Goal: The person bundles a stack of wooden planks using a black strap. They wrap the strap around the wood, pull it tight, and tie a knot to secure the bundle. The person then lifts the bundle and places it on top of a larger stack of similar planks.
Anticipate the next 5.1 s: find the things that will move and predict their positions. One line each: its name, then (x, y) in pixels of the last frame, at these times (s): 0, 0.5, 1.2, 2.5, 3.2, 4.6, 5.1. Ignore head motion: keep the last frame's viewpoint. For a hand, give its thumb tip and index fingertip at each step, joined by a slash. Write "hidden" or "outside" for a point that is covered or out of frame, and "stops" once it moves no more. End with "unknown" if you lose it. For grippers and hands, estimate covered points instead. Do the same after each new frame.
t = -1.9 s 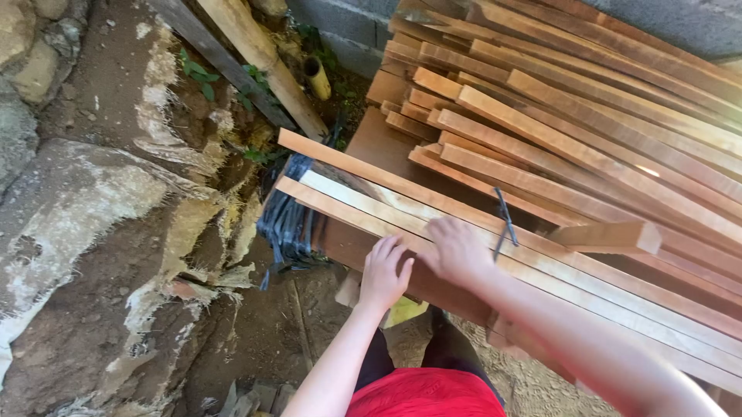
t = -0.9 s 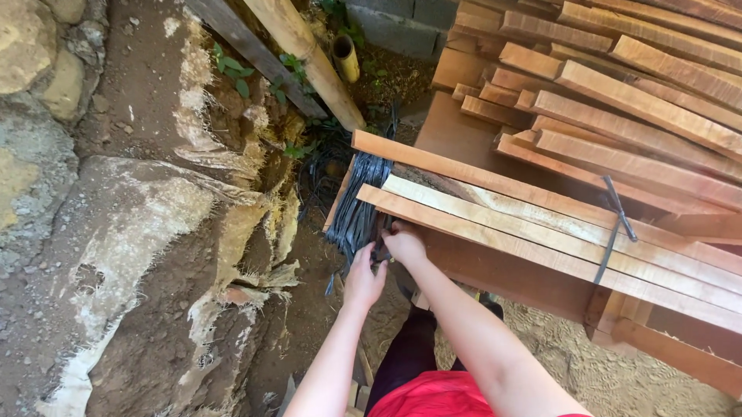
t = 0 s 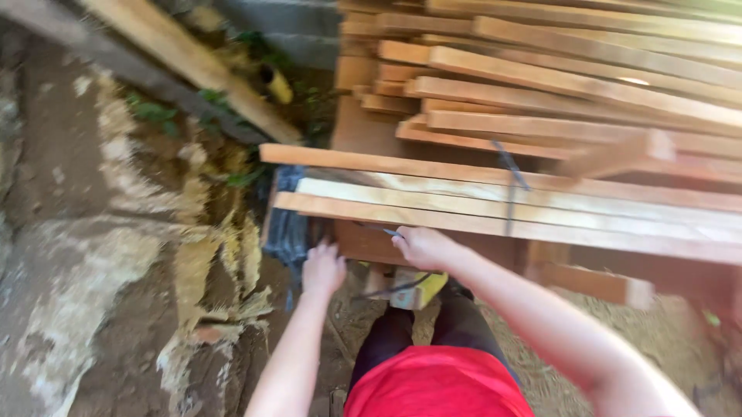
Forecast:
black strap: (415, 261) (591, 213) (614, 234) (637, 256) outside outside (726, 255)
left hand: (341, 258)/(334, 243) (476, 261)/(476, 251) (526, 271)/(522, 219) (526, 254)/(496, 207) (698, 265)/(703, 228) outside outside/(695, 227)
right hand: (394, 239)/(402, 244) (593, 216)/(583, 222) (616, 243)/(618, 238) (641, 267)/(639, 265) outside outside/(720, 279) (738, 269)/(706, 275)

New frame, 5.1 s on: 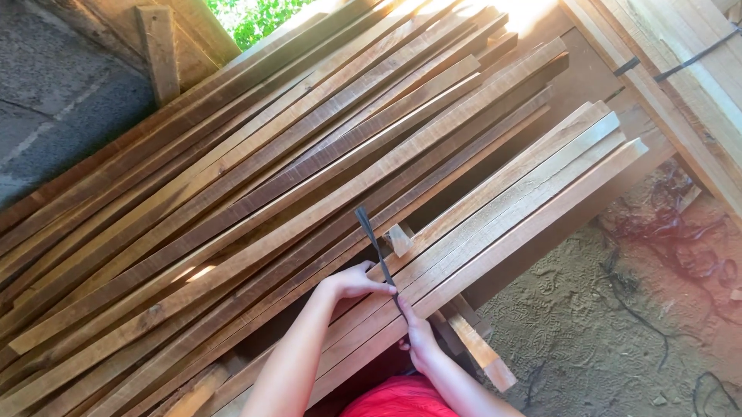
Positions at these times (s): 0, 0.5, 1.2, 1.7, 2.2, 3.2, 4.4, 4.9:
black strap: (392, 287) (398, 295) (393, 290) (390, 288) (405, 299) (450, 353) (394, 325) (388, 331)
left hand: (394, 292)/(372, 263) (390, 297)/(374, 269) (396, 343)/(366, 274) (392, 339)/(367, 275) (391, 337)/(368, 270) (392, 341)/(370, 274) (358, 254)/(346, 258) (358, 258)/(354, 261)
right hand: (402, 299)/(395, 316) (405, 292)/(396, 304) (400, 289)/(390, 300) (397, 288)/(390, 303) (421, 318)/(411, 324) (469, 373)/(462, 370) (395, 325)/(389, 317) (387, 314)/(382, 313)

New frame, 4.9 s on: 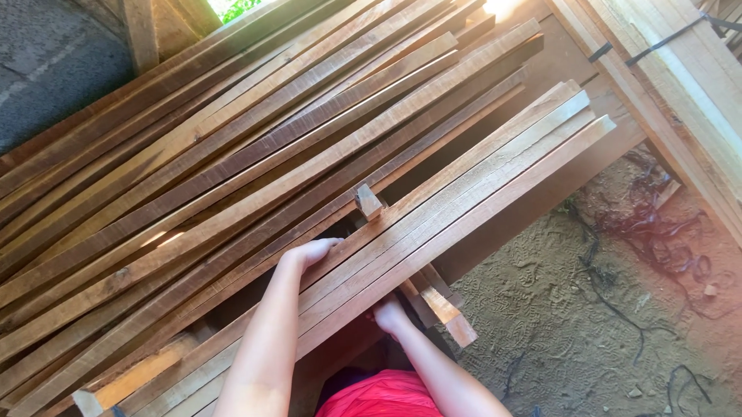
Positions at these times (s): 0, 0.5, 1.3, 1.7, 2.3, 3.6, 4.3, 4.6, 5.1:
black strap: (371, 314) (356, 284) (332, 236) (385, 328) (371, 300) (324, 246) (327, 249) (324, 251) (333, 254)
left hand: (342, 238)/(339, 244) (343, 241)/(343, 247) (340, 241)/(332, 246) (333, 245)/(339, 247) (333, 254)/(329, 266) (328, 243)/(335, 249) (331, 251)/(335, 251) (327, 245)/(333, 249) (331, 239)/(336, 248)
right hand: (371, 299)/(367, 299) (364, 300)/(363, 297) (389, 317)/(390, 325) (390, 345)/(395, 346) (377, 286)/(358, 296) (334, 245)/(331, 250) (339, 262)/(339, 255) (331, 266)/(331, 255) (342, 276)/(339, 275)

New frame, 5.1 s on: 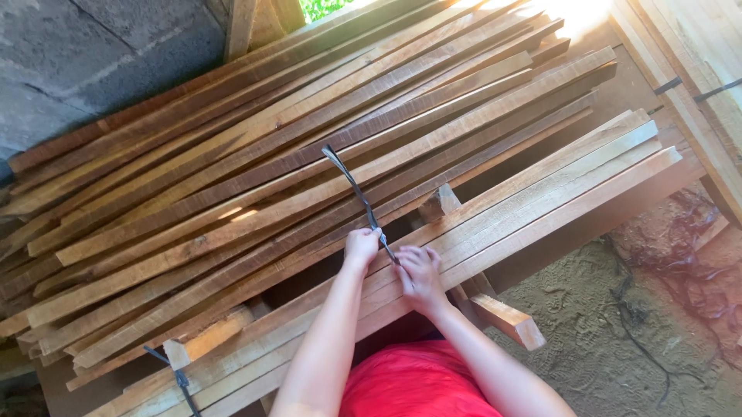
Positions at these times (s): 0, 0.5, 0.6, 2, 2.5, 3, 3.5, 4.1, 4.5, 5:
right hand: (396, 264)/(392, 263) (392, 265)/(391, 258) (393, 261)/(391, 256) (393, 273)/(394, 270) (398, 258)/(396, 264) (398, 269)/(396, 266) (394, 268)/(395, 266) (392, 267)/(393, 263) (396, 236)/(396, 244) (397, 268)/(396, 266)

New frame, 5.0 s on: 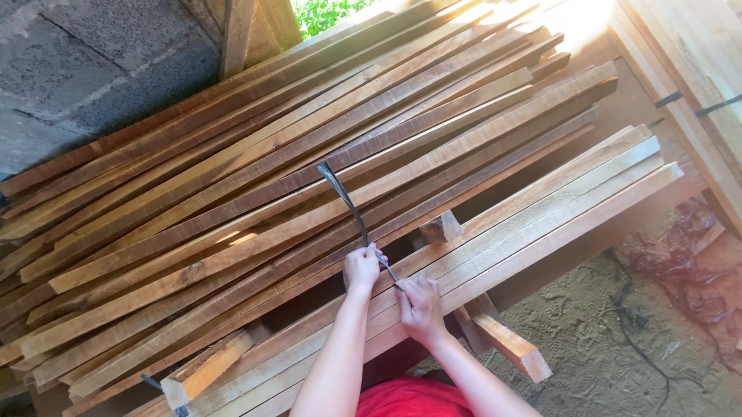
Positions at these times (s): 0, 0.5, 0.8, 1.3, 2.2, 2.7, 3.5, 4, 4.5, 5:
black strap: (386, 266) (389, 261) (392, 267) (393, 272) (388, 262) (387, 256) (395, 256) (394, 256) (397, 254) (399, 264)
left hand: (375, 244)/(383, 256) (395, 264)/(391, 267) (396, 268)/(394, 264) (390, 248)/(394, 264) (385, 242)/(390, 258) (377, 245)/(379, 250) (386, 264)/(387, 262) (390, 261)/(392, 260) stops
right hand: (400, 292)/(400, 290) (399, 289)/(398, 285) (397, 290)/(397, 286) (399, 290)/(398, 285) (397, 281)/(391, 281) (386, 258)/(387, 260) (392, 258)/(389, 261) (394, 257)/(395, 255) (397, 267)/(395, 260) (387, 272)/(399, 269)

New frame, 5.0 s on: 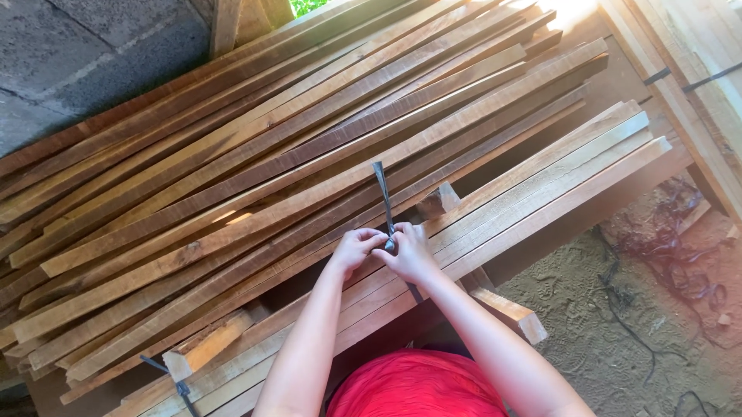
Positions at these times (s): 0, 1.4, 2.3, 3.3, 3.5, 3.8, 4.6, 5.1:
left hand: (383, 238)/(386, 238) (389, 234)/(390, 236) (385, 221)/(391, 231) (384, 226)/(384, 234) (385, 229)/(385, 236) (386, 230)/(388, 239) (391, 230)/(393, 236) (388, 239)/(389, 241)
right hand: (379, 251)/(390, 248) (384, 267)/(398, 269) (394, 251)/(389, 254) (434, 273)/(430, 283) (436, 284)/(434, 293) (432, 274)/(418, 274) (402, 285)/(409, 293) (394, 230)/(400, 231)

